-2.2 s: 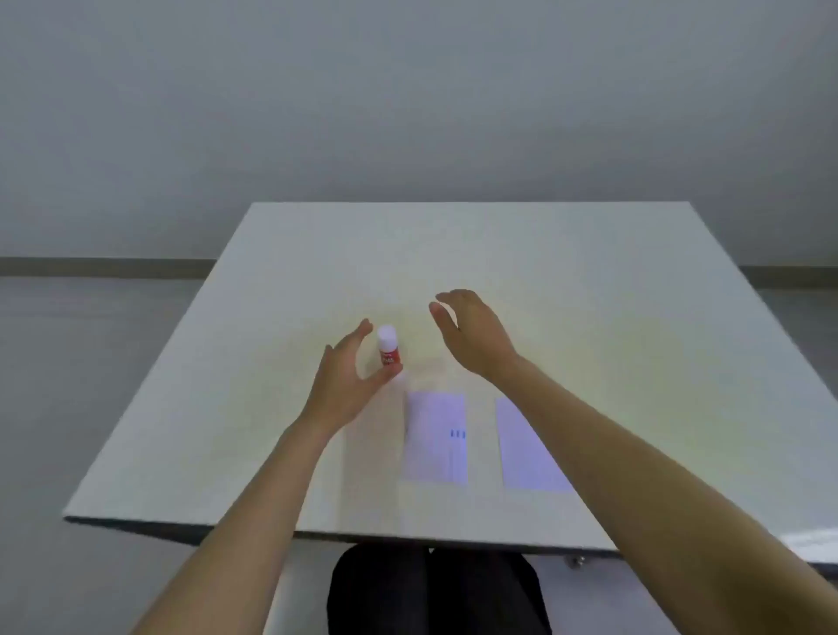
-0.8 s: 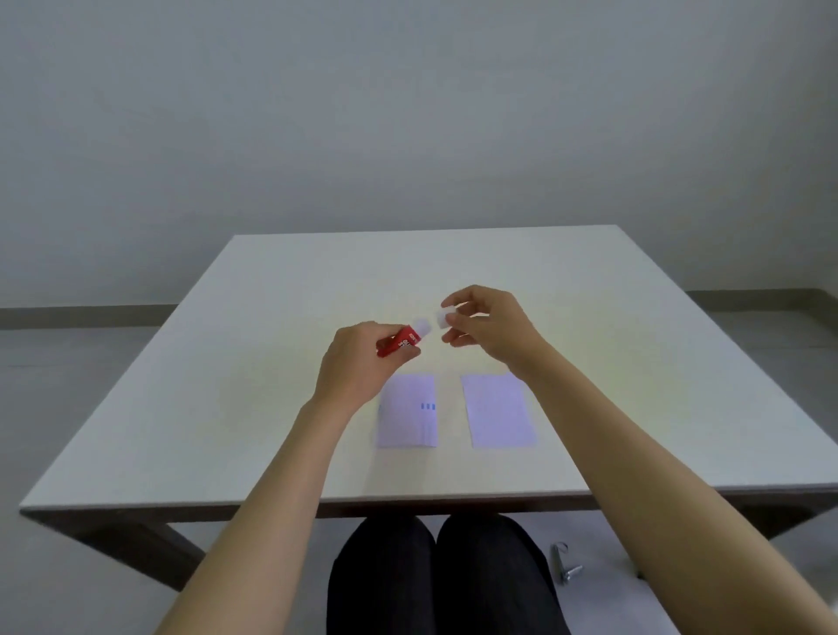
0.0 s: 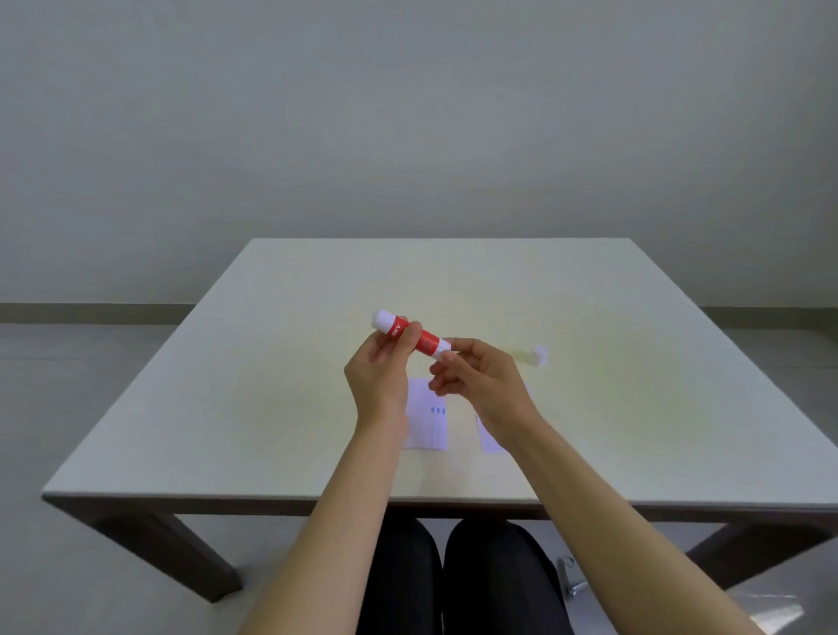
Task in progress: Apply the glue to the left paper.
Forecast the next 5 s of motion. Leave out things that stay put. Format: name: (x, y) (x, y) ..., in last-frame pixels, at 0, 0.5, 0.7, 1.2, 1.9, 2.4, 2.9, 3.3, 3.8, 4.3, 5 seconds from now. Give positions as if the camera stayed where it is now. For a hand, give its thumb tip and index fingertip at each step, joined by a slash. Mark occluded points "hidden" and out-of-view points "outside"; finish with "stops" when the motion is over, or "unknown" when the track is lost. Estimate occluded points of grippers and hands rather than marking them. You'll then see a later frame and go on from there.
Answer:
red glue stick: (414, 335) (412, 335) (419, 343) (415, 355) (463, 353) (411, 393) (417, 416) (427, 427) (431, 404) (454, 424) (451, 381)
paper slip with printed text: (422, 414) (422, 414) (422, 414) (422, 414) (422, 414) (422, 414) (422, 414) (407, 432) (415, 422) stops
left hand: (417, 324)/(415, 328) (418, 327)/(418, 331) (423, 332)/(422, 332) (414, 346)/(417, 341) (387, 398)/(383, 353) (397, 436)/(399, 374) (399, 437)/(395, 373) (401, 444)/(396, 373) stops
right hand: (441, 354)/(433, 350) (430, 346)/(421, 365) (446, 334)/(437, 383) (448, 338)/(425, 392) (467, 350)/(467, 343) (407, 392)/(408, 386) (419, 420)/(409, 411) (430, 431)/(419, 419) (434, 403)/(422, 395) (459, 429)/(443, 419) (453, 385)/(444, 377)

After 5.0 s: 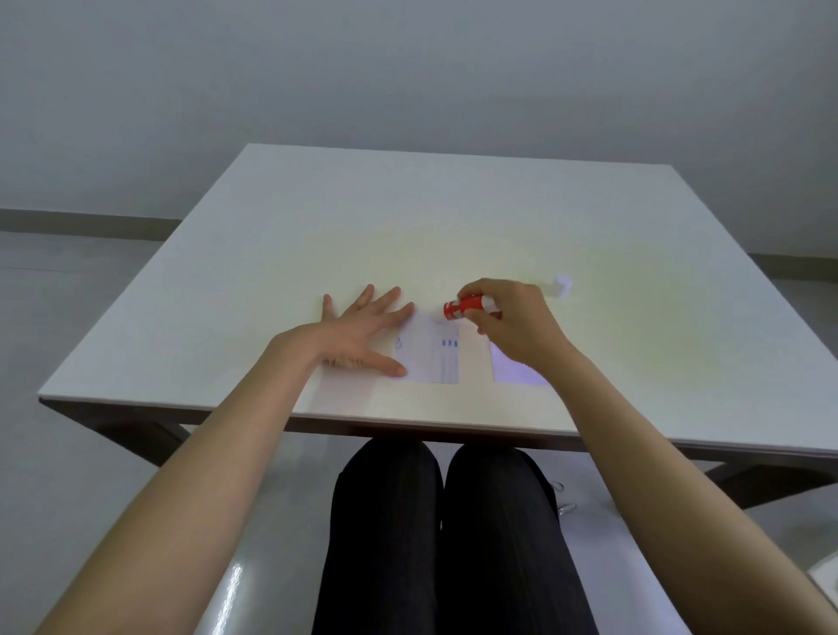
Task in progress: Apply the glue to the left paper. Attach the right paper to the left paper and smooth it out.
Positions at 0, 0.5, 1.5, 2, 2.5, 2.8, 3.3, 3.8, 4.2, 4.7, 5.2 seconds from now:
red glue stick: (466, 306) (493, 297) (370, 243) (373, 255) stops
paper slip with printed text: (428, 348) (428, 348) (421, 340) (416, 338) (498, 271) (526, 319) (533, 335) (529, 342) (530, 342) (502, 343) (478, 342)
left hand: (404, 372)/(411, 301) (405, 377)/(408, 297) (375, 244)/(368, 244) (375, 260)/(370, 259) (427, 304)/(447, 317) (488, 315)/(490, 314) (500, 342)/(488, 329) (493, 352)/(477, 339) (491, 354)/(482, 336) (472, 346)/(478, 315) (462, 357)/(460, 305)
right hand: (469, 310)/(459, 301) (498, 301)/(493, 285) (405, 397)/(413, 384) (435, 400)/(423, 399) (550, 302)/(545, 304) (564, 345)/(564, 347) (567, 352)/(568, 359) (561, 354)/(557, 362) (565, 358)/(568, 355) (537, 351)/(532, 346) (458, 371)/(455, 336)

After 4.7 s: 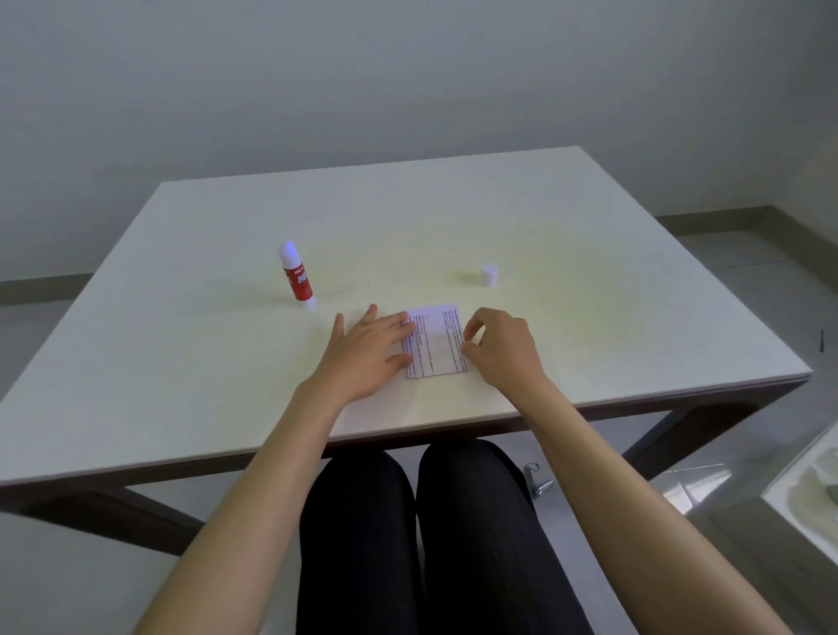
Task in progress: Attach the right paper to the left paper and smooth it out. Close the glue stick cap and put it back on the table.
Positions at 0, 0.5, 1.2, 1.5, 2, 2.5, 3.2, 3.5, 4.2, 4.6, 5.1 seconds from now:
red glue stick: (299, 278) (299, 278) (299, 278) (299, 278) (299, 278) (299, 278) (299, 278) (318, 270) (365, 261) (365, 262) (357, 264)
paper slip with printed text: (435, 340) (407, 344) stops
left hand: (411, 349)/(413, 316) (402, 361)/(394, 310) (405, 365)/(391, 310) (402, 364)/(390, 312) (404, 367)/(390, 311) (402, 370)/(389, 313) (307, 282)/(260, 261) (319, 254)/(329, 281) (368, 244)/(362, 240) (362, 241)/(355, 235) (354, 243)/(347, 239)
right hand: (473, 341)/(468, 337) (395, 375)/(392, 341) (396, 362)/(398, 314) (424, 338)/(426, 299) (404, 377)/(400, 326) (412, 364)/(409, 317) (422, 324)/(417, 289) (384, 299)/(369, 305) (416, 261)/(382, 303) (377, 295)/(396, 278) (377, 294)/(404, 263)

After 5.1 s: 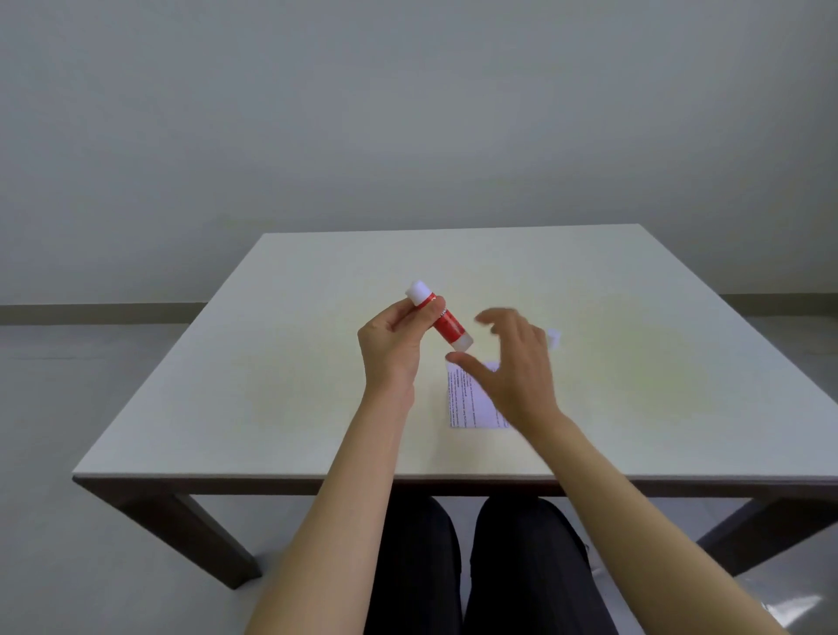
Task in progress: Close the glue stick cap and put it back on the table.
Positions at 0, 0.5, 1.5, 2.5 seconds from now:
red glue stick: (441, 318) (412, 326) (436, 328) (388, 320)
white glue stick cap: (554, 338) (518, 326) (460, 313) (386, 300)
left hand: (441, 300)/(435, 296) (430, 325)/(418, 293) (458, 333)/(444, 312) (404, 319)/(376, 316)
right hand: (453, 346)/(479, 321) (515, 326)/(518, 311) (462, 312)/(456, 294) (485, 354)/(482, 380)

